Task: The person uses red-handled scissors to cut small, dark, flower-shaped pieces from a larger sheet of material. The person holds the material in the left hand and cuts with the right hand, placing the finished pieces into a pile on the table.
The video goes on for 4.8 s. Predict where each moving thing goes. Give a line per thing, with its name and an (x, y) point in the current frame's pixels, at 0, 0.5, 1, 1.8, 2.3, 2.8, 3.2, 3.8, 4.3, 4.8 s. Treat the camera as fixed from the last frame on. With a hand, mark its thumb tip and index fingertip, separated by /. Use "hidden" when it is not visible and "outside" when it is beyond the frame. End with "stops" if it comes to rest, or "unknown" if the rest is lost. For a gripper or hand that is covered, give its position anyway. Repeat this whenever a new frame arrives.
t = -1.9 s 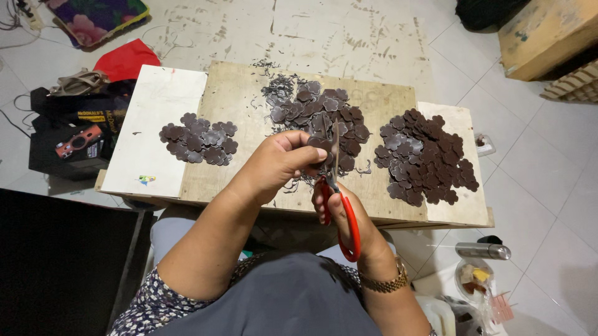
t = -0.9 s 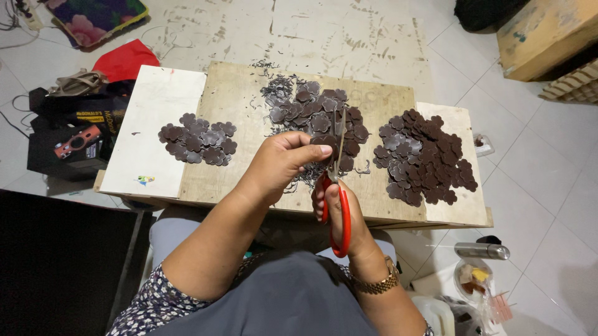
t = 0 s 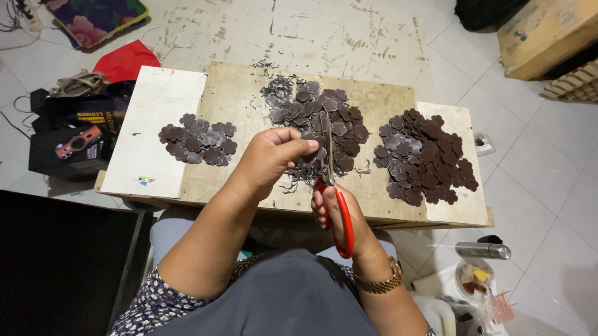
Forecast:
red-handled scissors: (331, 182) (328, 182) (325, 183) (320, 183) (319, 182) (319, 182) (319, 183) stops
dark brown flower-shaped piece: (313, 148) (308, 146) (305, 141) (299, 139) (301, 137) (302, 144) (303, 144) (306, 138) (304, 142) (303, 142)
left hand: (312, 143)/(306, 150) (307, 141)/(302, 147) (303, 139)/(301, 144) (299, 136)/(295, 142) (302, 135)/(305, 139) (305, 141)/(309, 144) (304, 143)/(307, 147) (303, 140)/(310, 146) (308, 146)/(313, 150) (307, 146)/(315, 147)
right hand: (331, 187)/(319, 205) (327, 188)/(319, 208) (324, 187)/(318, 209) (318, 189)/(313, 212) (317, 187)/(312, 210) (320, 186)/(311, 208) (320, 188)/(313, 211) (322, 186)/(311, 208) (320, 192)/(310, 210) (323, 192)/(315, 212)

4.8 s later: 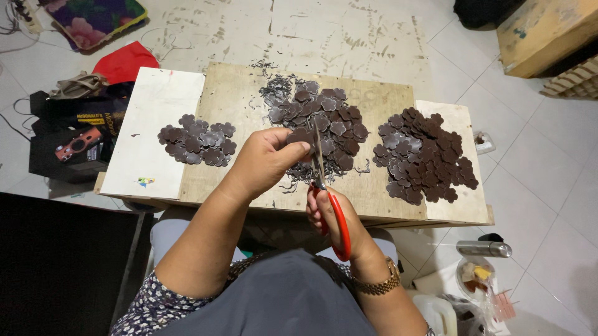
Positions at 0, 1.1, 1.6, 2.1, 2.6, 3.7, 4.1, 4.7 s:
dark brown flower-shaped piece: (302, 142) (303, 141) (302, 140) (305, 143) (304, 145) (309, 150) (306, 148) (310, 153)
right hand: (322, 192)/(315, 211) (325, 193)/(314, 210) (323, 194)/(312, 210) (325, 197)/(313, 211) (322, 199)/(309, 210) (326, 202)/(305, 207) (327, 198)/(312, 209) (327, 205)/(306, 208)

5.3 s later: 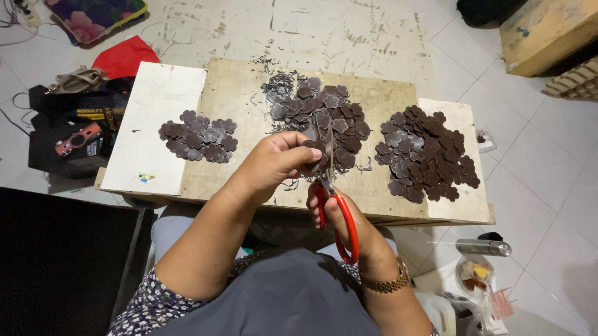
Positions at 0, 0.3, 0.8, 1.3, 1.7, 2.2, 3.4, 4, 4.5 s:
dark brown flower-shaped piece: (314, 153) (315, 153) (317, 153) (319, 155) (321, 153) (315, 152) (304, 145) (302, 141) (302, 137)
left hand: (315, 152)/(314, 156) (316, 152)/(316, 155) (318, 151)/(321, 154) (321, 149)/(318, 153) (323, 150)/(319, 155) (317, 149)/(314, 153) (308, 141)/(309, 148) (305, 137)/(307, 143) (306, 138)/(311, 139)
right hand: (334, 201)/(312, 207) (334, 199)/(312, 207) (338, 199)/(313, 206) (336, 195)/(312, 203) (332, 189)/(315, 200) (331, 189)/(316, 204) (326, 191)/(317, 210) stops

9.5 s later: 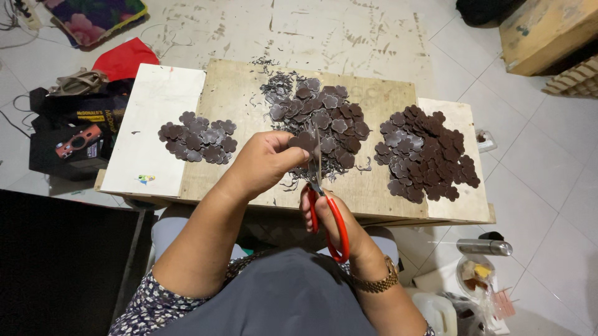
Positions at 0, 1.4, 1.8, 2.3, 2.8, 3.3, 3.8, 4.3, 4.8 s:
dark brown flower-shaped piece: (302, 146) (302, 144) (304, 148) (304, 147) (308, 154) (307, 150) (301, 149) (307, 153) (310, 156)

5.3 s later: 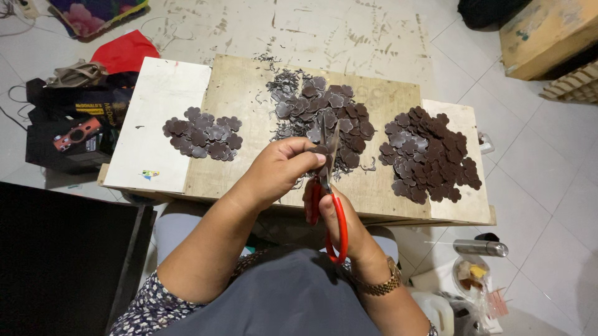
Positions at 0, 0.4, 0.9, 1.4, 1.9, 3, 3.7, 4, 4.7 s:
dark brown flower-shaped piece: (319, 157) (319, 155) (320, 155) (317, 153) (309, 151) (297, 146) (299, 143) stops
left hand: (319, 158)/(323, 163) (318, 156)/(324, 161) (319, 155)/(325, 161) (316, 151)/(322, 156) (310, 149)/(315, 157) (298, 142)/(302, 150) (306, 142)/(309, 148) stops
right hand: (329, 199)/(306, 203) (331, 197)/(311, 205) (338, 203)/(310, 210) stops

